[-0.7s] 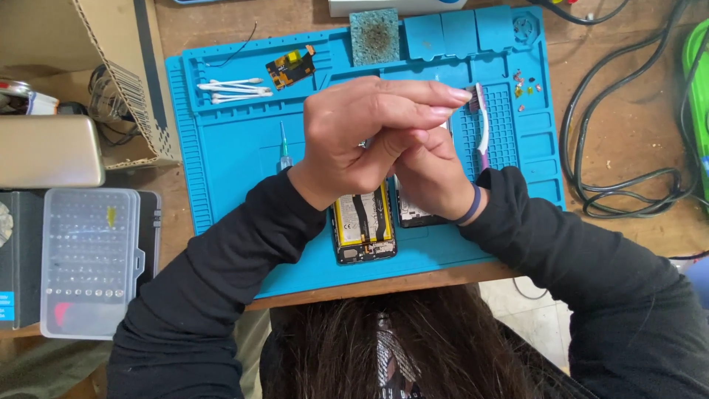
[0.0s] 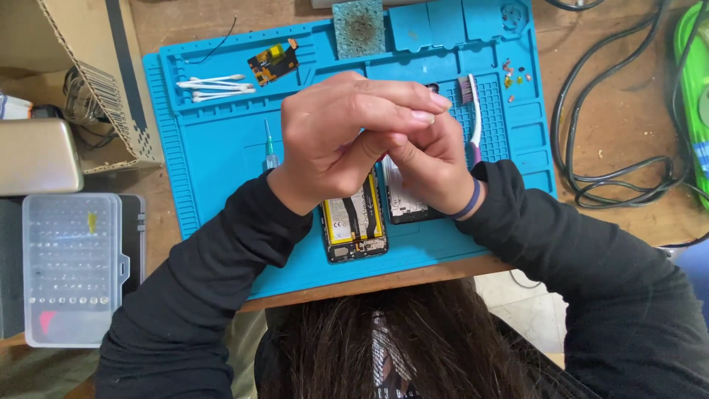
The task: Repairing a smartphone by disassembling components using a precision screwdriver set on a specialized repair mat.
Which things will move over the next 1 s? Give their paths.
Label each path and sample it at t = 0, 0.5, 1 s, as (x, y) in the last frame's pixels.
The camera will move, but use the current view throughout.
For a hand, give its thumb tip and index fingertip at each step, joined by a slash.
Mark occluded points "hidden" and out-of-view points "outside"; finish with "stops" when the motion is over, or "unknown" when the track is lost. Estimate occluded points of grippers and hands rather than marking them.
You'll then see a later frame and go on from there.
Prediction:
left hand: (403, 127)/(424, 129) (420, 139)/(437, 136) (410, 136)/(428, 133)
right hand: (394, 138)/(387, 108) (403, 145)/(387, 119) (400, 140)/(387, 128)

